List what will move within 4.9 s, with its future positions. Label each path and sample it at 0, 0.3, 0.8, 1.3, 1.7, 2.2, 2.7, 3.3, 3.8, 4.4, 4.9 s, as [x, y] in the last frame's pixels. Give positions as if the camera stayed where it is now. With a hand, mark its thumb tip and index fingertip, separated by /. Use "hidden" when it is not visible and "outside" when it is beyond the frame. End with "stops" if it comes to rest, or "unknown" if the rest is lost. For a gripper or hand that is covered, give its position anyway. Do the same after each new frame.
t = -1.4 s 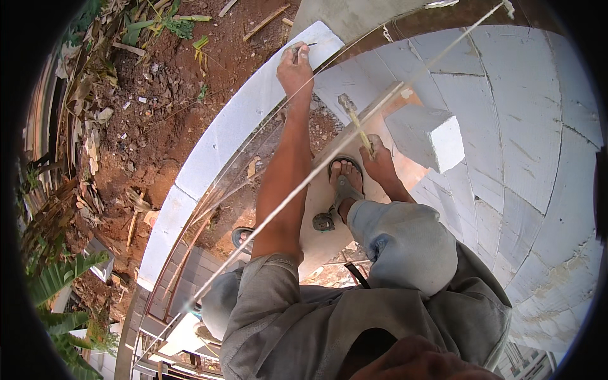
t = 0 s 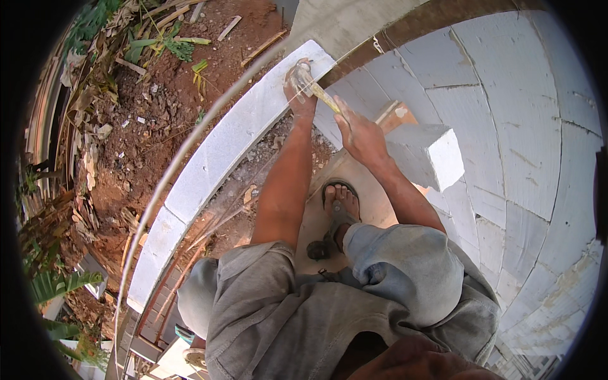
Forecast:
claw hammer with yellow handle: [328, 101] [326, 95] [321, 99] [325, 92] [316, 99] [329, 91] [316, 101] [309, 104] [323, 89] [317, 89] [312, 104]
thin guide string: [256, 145] [256, 145] [256, 145] [256, 145] [256, 145] [256, 145] [256, 145] [256, 145] [261, 138] [254, 198] [255, 190]
left hand: [308, 67]/[308, 62] [312, 66]/[310, 64] [313, 70]/[312, 64] [313, 64]/[313, 62] [310, 61]/[305, 61] [314, 66]/[311, 65] [307, 76]/[301, 66] [247, 98]/[236, 97] [276, 106]/[251, 92] [211, 122]/[250, 125] [211, 118]/[246, 118]
right hand: [338, 121]/[338, 99] [337, 114]/[338, 94] [330, 119]/[329, 93] [334, 111]/[334, 90] [326, 116]/[324, 93] [337, 109]/[337, 91] [325, 118]/[325, 96] [318, 119]/[319, 103] [329, 107]/[334, 92] [324, 103]/[329, 92] [322, 117]/[326, 100]

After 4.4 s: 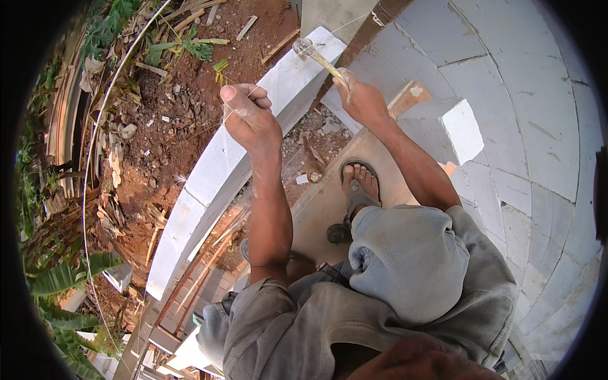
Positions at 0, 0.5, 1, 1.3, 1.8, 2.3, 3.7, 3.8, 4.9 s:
claw hammer with yellow handle: [330, 68] [325, 82] [344, 62] [346, 68] [325, 69] [327, 89] [321, 87] [317, 89] [347, 63]
thin guide string: [234, 106] [232, 92] [221, 96] [224, 96] [226, 106] [229, 102] [224, 91] [221, 89] [233, 72]
left hand: [222, 91]/[261, 96] [221, 85]/[257, 90] [228, 81]/[260, 92] [235, 81]/[264, 91] [230, 95]/[262, 106] [223, 88]/[263, 114] [214, 76]/[249, 102] [211, 78]/[249, 102] [213, 61]/[250, 85]
right hand: [337, 81]/[342, 72] [335, 93]/[339, 78] [344, 78]/[352, 76] [347, 80]/[359, 81] [326, 80]/[342, 83] [332, 96]/[347, 93] [327, 95]/[342, 93] [322, 98]/[337, 95] [338, 78]/[351, 77]

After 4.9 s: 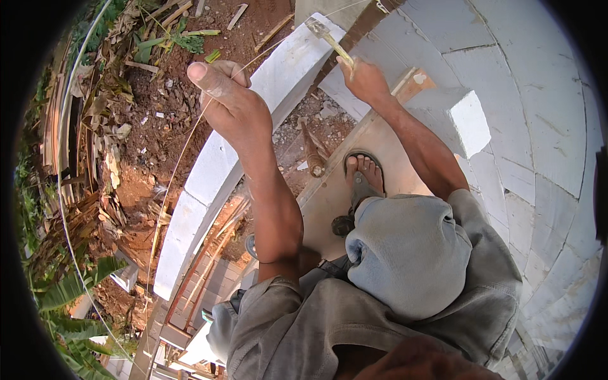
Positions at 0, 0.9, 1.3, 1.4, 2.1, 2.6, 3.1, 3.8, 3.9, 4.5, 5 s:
claw hammer with yellow handle: [341, 52] [341, 62] [331, 60] [329, 64] [331, 60] [319, 68] [327, 61] [322, 62] [324, 70] [347, 54] [339, 54]
thin guide string: [215, 94] [212, 103] [206, 95] [206, 96] [205, 93] [198, 97] [197, 96] [196, 87] [194, 94] [202, 79] [198, 80]
left hand: [194, 70]/[239, 89] [183, 78]/[236, 101] [183, 69]/[235, 90] [179, 70]/[235, 89] [184, 61]/[229, 83] [183, 63]/[227, 86] [183, 60]/[228, 80] [171, 57]/[224, 81] [172, 62]/[223, 84] [179, 49]/[230, 80] [175, 51]/[229, 70]
right hand: [332, 68]/[346, 66] [335, 71]/[346, 69] [328, 71]/[341, 70] [330, 71]/[344, 70] [328, 69]/[342, 71] [320, 77]/[335, 76] [330, 66]/[345, 70] [322, 70]/[338, 72] [321, 77]/[336, 76] [340, 64]/[353, 65] [334, 68]/[347, 67]

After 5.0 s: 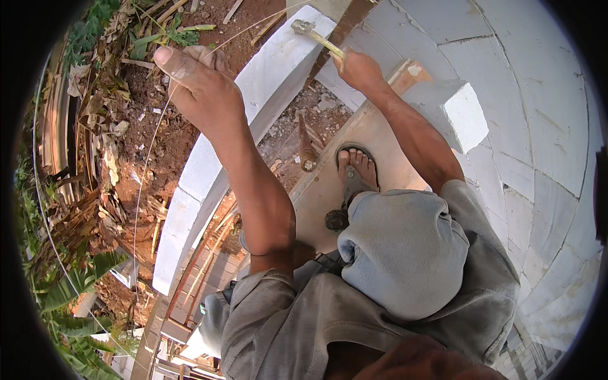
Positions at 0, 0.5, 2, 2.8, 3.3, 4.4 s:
claw hammer with yellow handle: [330, 47] [317, 51] [309, 53] [347, 138] [359, 118] [336, 41]
thin guide string: [181, 81] [183, 79] [175, 81] [233, 116] stops
left hand: [150, 57]/[208, 70] [152, 55]/[208, 79] [147, 63]/[207, 74] [223, 100]/[253, 98] [312, 67]/[291, 45] [281, 88]/[245, 65]
right hand: [324, 61]/[338, 60] [319, 67]/[332, 64] [307, 60]/[321, 58] [347, 144]/[354, 138] [356, 129]/[358, 137] [336, 52]/[349, 56]

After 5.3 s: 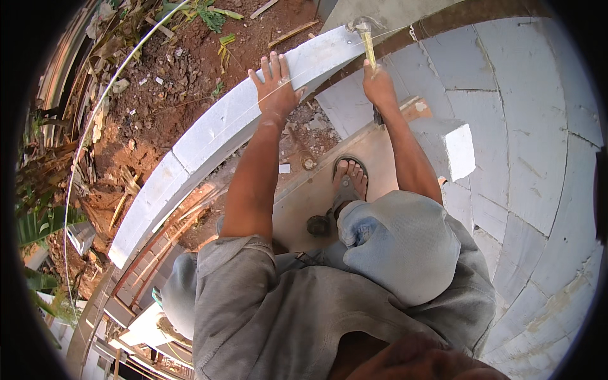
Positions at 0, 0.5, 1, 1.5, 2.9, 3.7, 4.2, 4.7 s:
claw hammer with yellow handle: [371, 57] [377, 144] [385, 190] [386, 185] hidden [270, 152] [194, 282] [205, 300]
white lightweight concrete block: hidden hidden hidden hidden [198, 307] [228, 313] [240, 316] [236, 298]
left hand: [303, 87]/[281, 55] [320, 99]/[301, 68] [357, 108]/[348, 79] [363, 55]/[337, 27] [224, 243]/[213, 237] [247, 304]/[213, 317] [256, 305]/[219, 315] [259, 330]/[249, 338]
right hand: [364, 62]/[369, 74] [374, 152]/[381, 153] [379, 199]/[390, 196] [379, 189]/[395, 188] [384, 136]/[392, 127] [285, 149]/[281, 139] [198, 268]/[195, 269] [193, 262]/[203, 247]

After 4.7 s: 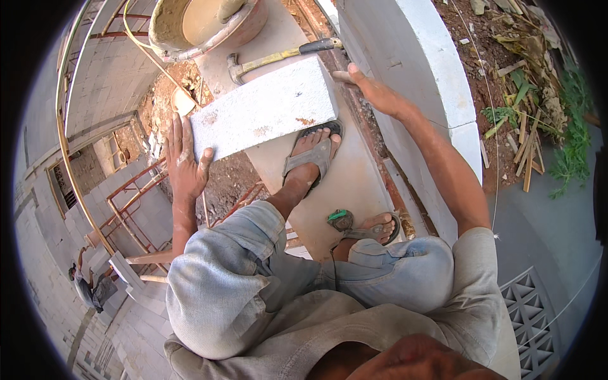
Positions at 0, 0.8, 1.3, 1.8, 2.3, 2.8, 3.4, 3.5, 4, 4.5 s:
white lightweight concrete block: [264, 107] [253, 118] stops
mortar trowel: [229, 9] [230, 16] outside outside outside [224, 1] outside outside [255, 10] [251, 10]
mortar bucket: [207, 21] [207, 21] [207, 21] [207, 21] [207, 21] [215, 20] [206, 15] [211, 13] [212, 12] [217, 9]
left hand: [210, 144]/[183, 116] [290, 114]/[239, 81] [327, 136]/[290, 63] [327, 137]/[290, 66] [314, 114]/[265, 59] [205, 49]/[206, 51] [199, 41]/[194, 36] [200, 39]/[196, 34] [203, 39]/[199, 37] [207, 37]/[187, 33]
right hand: [351, 70]/[344, 72] [232, 14]/[244, 4] outside outside outside outside outside outside [299, 10]/outside [302, 6]/outside

